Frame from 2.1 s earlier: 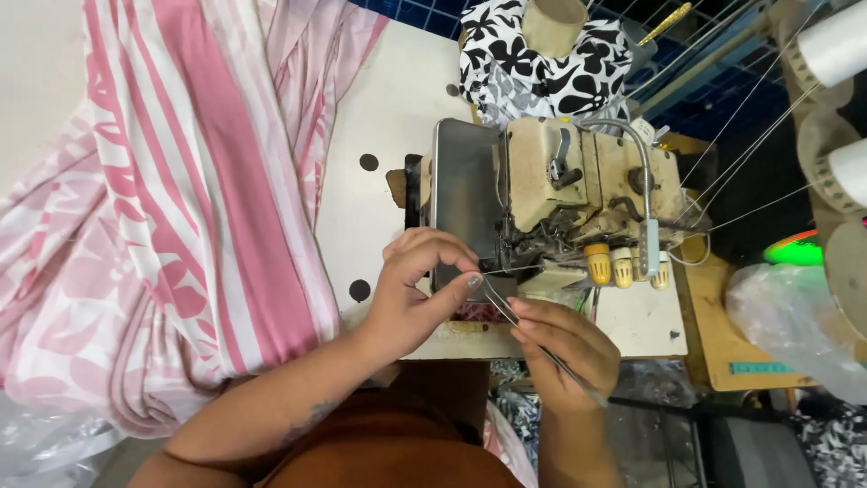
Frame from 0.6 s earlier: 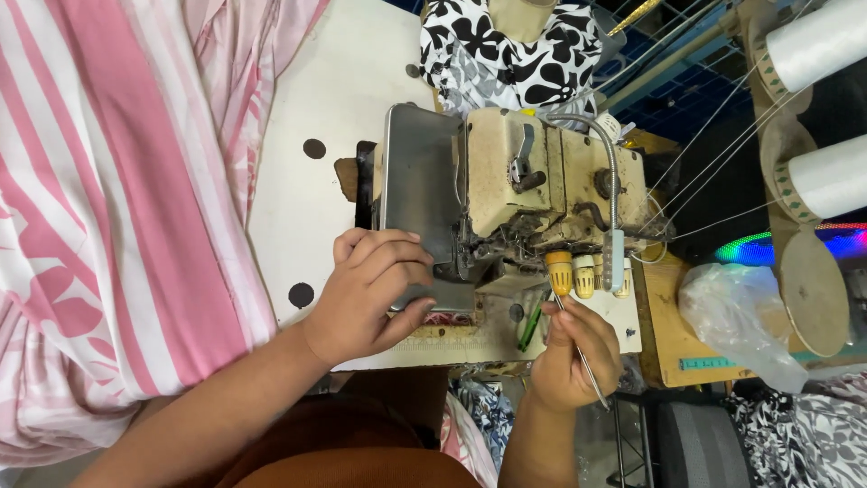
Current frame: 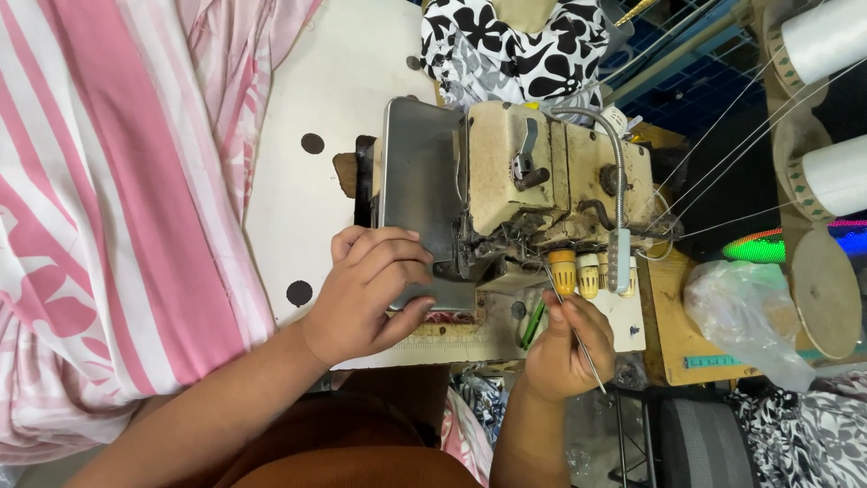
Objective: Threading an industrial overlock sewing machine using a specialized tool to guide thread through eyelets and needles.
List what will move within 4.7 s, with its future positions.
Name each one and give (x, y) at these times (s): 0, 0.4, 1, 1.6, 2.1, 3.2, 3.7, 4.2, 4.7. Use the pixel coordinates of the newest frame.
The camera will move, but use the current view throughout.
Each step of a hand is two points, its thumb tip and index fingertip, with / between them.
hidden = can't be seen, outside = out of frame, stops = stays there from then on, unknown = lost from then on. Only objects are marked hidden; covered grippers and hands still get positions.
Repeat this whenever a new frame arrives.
long metal tweezers: (574, 329) (576, 328) (573, 328) (591, 360) (592, 339) (584, 331) (579, 321) (587, 322) (585, 318)
right hand: (556, 308)/(570, 310) (559, 309)/(566, 306) (554, 310)/(571, 304) (563, 331)/(581, 333) (563, 299)/(572, 299) (553, 297)/(564, 295) (539, 288)/(553, 290) (545, 283)/(554, 289) (541, 280)/(554, 290)

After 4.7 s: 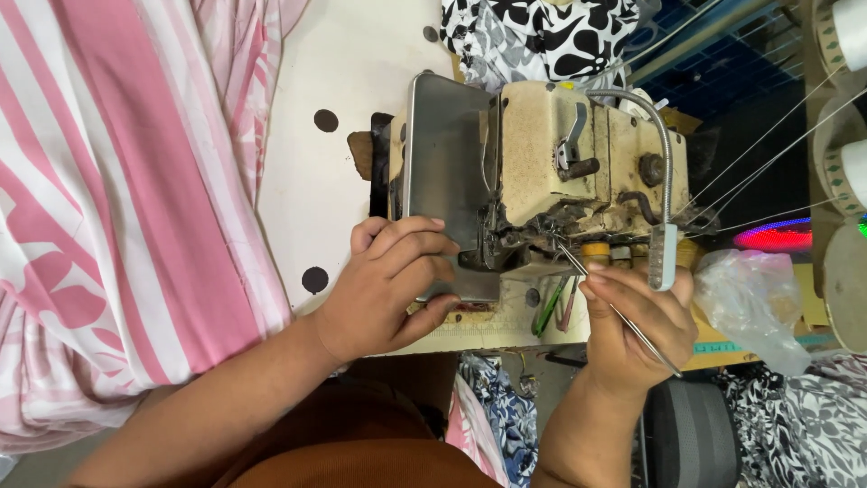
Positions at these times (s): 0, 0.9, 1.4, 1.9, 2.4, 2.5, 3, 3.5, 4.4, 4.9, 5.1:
long metal tweezers: (618, 310) (596, 316) (596, 316) (620, 309) (619, 308) (619, 307) (615, 310) (613, 305) (608, 309) stops
right hand: (571, 271)/(584, 281) (566, 289)/(569, 292) (567, 281)/(572, 293) (587, 283)/(601, 289) (577, 278)/(594, 284) (575, 280)/(593, 283) (572, 277)/(585, 287) (580, 278)/(597, 293) (573, 283)/(588, 289) stops

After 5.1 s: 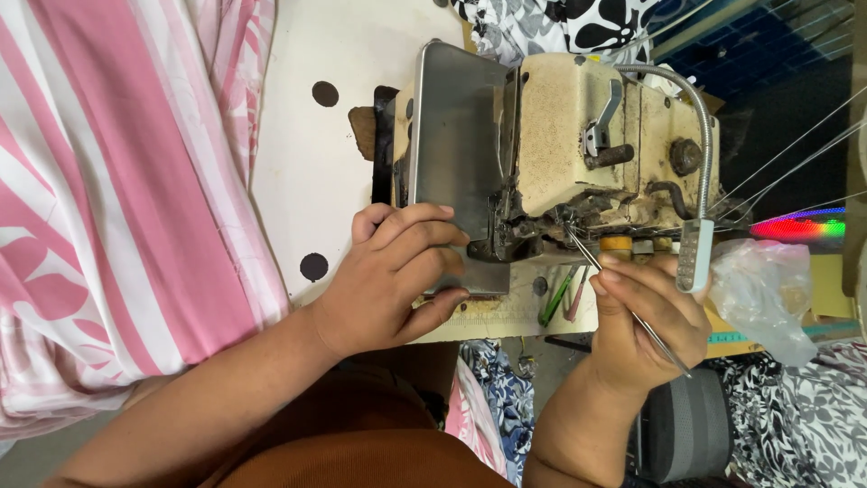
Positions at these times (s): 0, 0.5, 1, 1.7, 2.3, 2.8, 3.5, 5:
long metal tweezers: (629, 305) (627, 306) (628, 305) (647, 316) (654, 323) (652, 319) (664, 326) (604, 326)
white thread strand: hidden hidden hidden (609, 236) (631, 240) (636, 239) (649, 242) hidden
left hand: (467, 289)/(458, 270) (467, 288)/(457, 271) (467, 288)/(457, 271) (479, 290)/(470, 274) (485, 289)/(470, 269) (486, 291)/(469, 271) (483, 291)/(467, 271) (471, 293)/(464, 280)
right hand: (588, 275)/(606, 281) (589, 280)/(605, 283) (591, 278)/(608, 281) (621, 284)/(618, 283) (634, 288)/(628, 284) (637, 279)/(625, 272) (648, 277)/(635, 278) (581, 285)/(571, 297)

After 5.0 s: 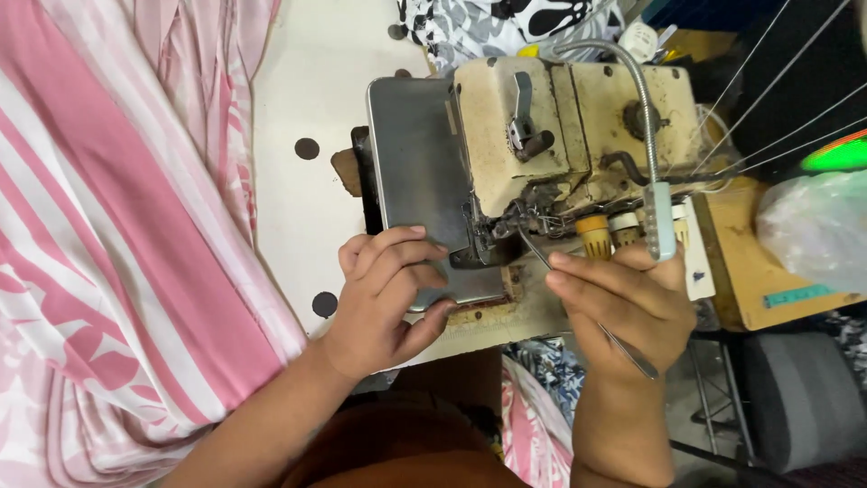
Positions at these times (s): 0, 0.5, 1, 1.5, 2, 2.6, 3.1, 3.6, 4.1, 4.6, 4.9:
long metal tweezers: (587, 305) (576, 298) (578, 309) (576, 312) (550, 313) (512, 309) (495, 302) (515, 301) (509, 300) stops
white thread strand: hidden hidden (505, 230) (488, 230) (472, 226) (467, 222) (456, 218) (461, 220) (455, 220) (454, 219) (439, 222)
left hand: (453, 297)/(441, 285) (465, 266)/(458, 254) (475, 240)/(478, 228) (462, 242)/(466, 237) (433, 237)/(442, 235) (416, 221)/(434, 224) (414, 213)/(432, 220) (426, 213)/(425, 211) (423, 209)/(419, 211) (411, 220)/(419, 210) (405, 213)/(410, 219)
right hand: (557, 267)/(546, 282) (540, 265)/(542, 275) (534, 283)/(542, 282) (536, 304)/(558, 293) (506, 297)/(528, 286) (470, 286)/(482, 282) (470, 279)/(463, 282) (478, 273)/(478, 272) (476, 269)/(479, 270) stops

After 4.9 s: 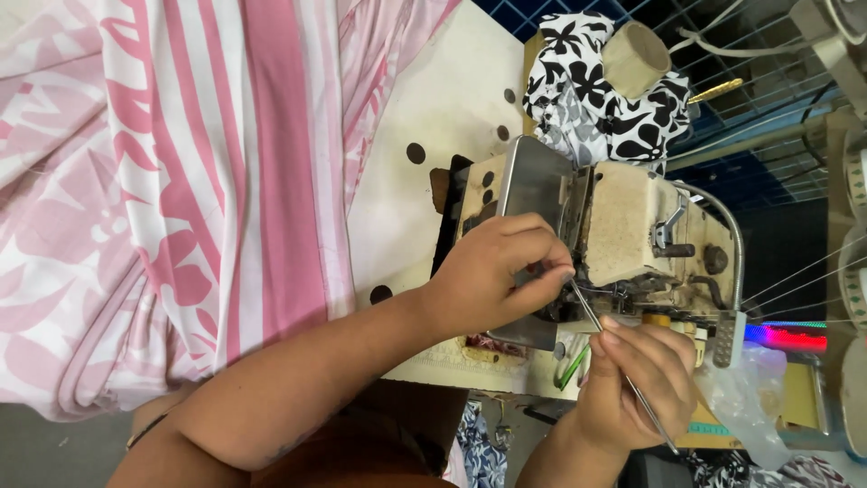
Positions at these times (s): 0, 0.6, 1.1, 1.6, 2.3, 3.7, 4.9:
long metal tweezers: (623, 366) (618, 365) (618, 356) (617, 357) (618, 357) (601, 362) (605, 395)
white thread strand: (585, 286) (588, 287) (584, 282) (581, 283) (580, 282) (590, 284) (565, 305)
left hand: (568, 269)/(564, 274) (566, 265)/(560, 271) (563, 255)/(559, 261) (558, 253)/(561, 254) (547, 258)/(565, 262) (563, 256)/(552, 256) (542, 270)/(551, 263)
right hand: (593, 332)/(602, 339) (590, 337)/(604, 341) (593, 333)/(607, 337) (594, 336)/(606, 340) (594, 331)/(604, 337) (583, 349)/(602, 348) (573, 378)/(585, 369)

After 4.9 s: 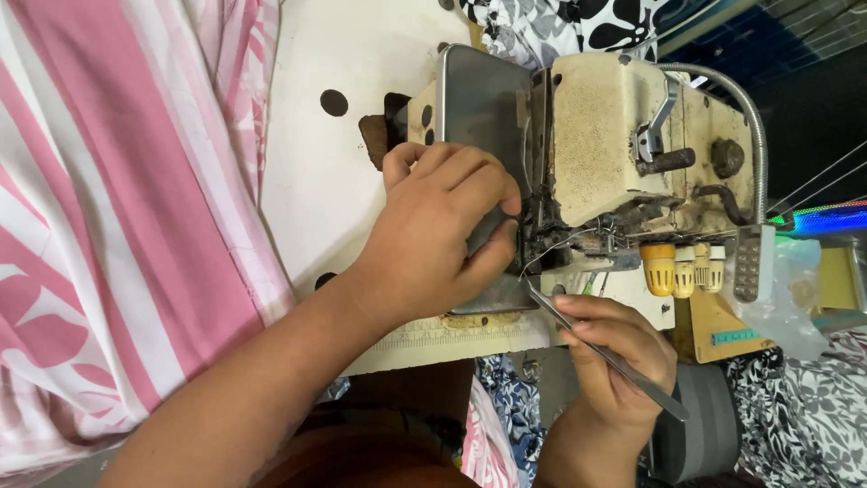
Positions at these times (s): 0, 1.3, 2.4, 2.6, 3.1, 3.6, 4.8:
long metal tweezers: (606, 352) (707, 293) (686, 297) (688, 296) (682, 302) (797, 464) hidden
white thread strand: (545, 253) (571, 239) (560, 236) (562, 236) (563, 238) hidden hidden
left hand: (500, 224)/(508, 213) (495, 225)/(498, 219) (495, 226)/(495, 217) (495, 226)/(495, 217) (499, 229)/(498, 215) (508, 233)/(512, 228) (526, 238)/(524, 243)
right hand: (567, 338)/(578, 326) (650, 249)/(671, 247) (631, 249)/(648, 244) (634, 247)/(652, 243) (629, 250)/(647, 244) (776, 403)/(773, 392) (633, 212)/(631, 221)

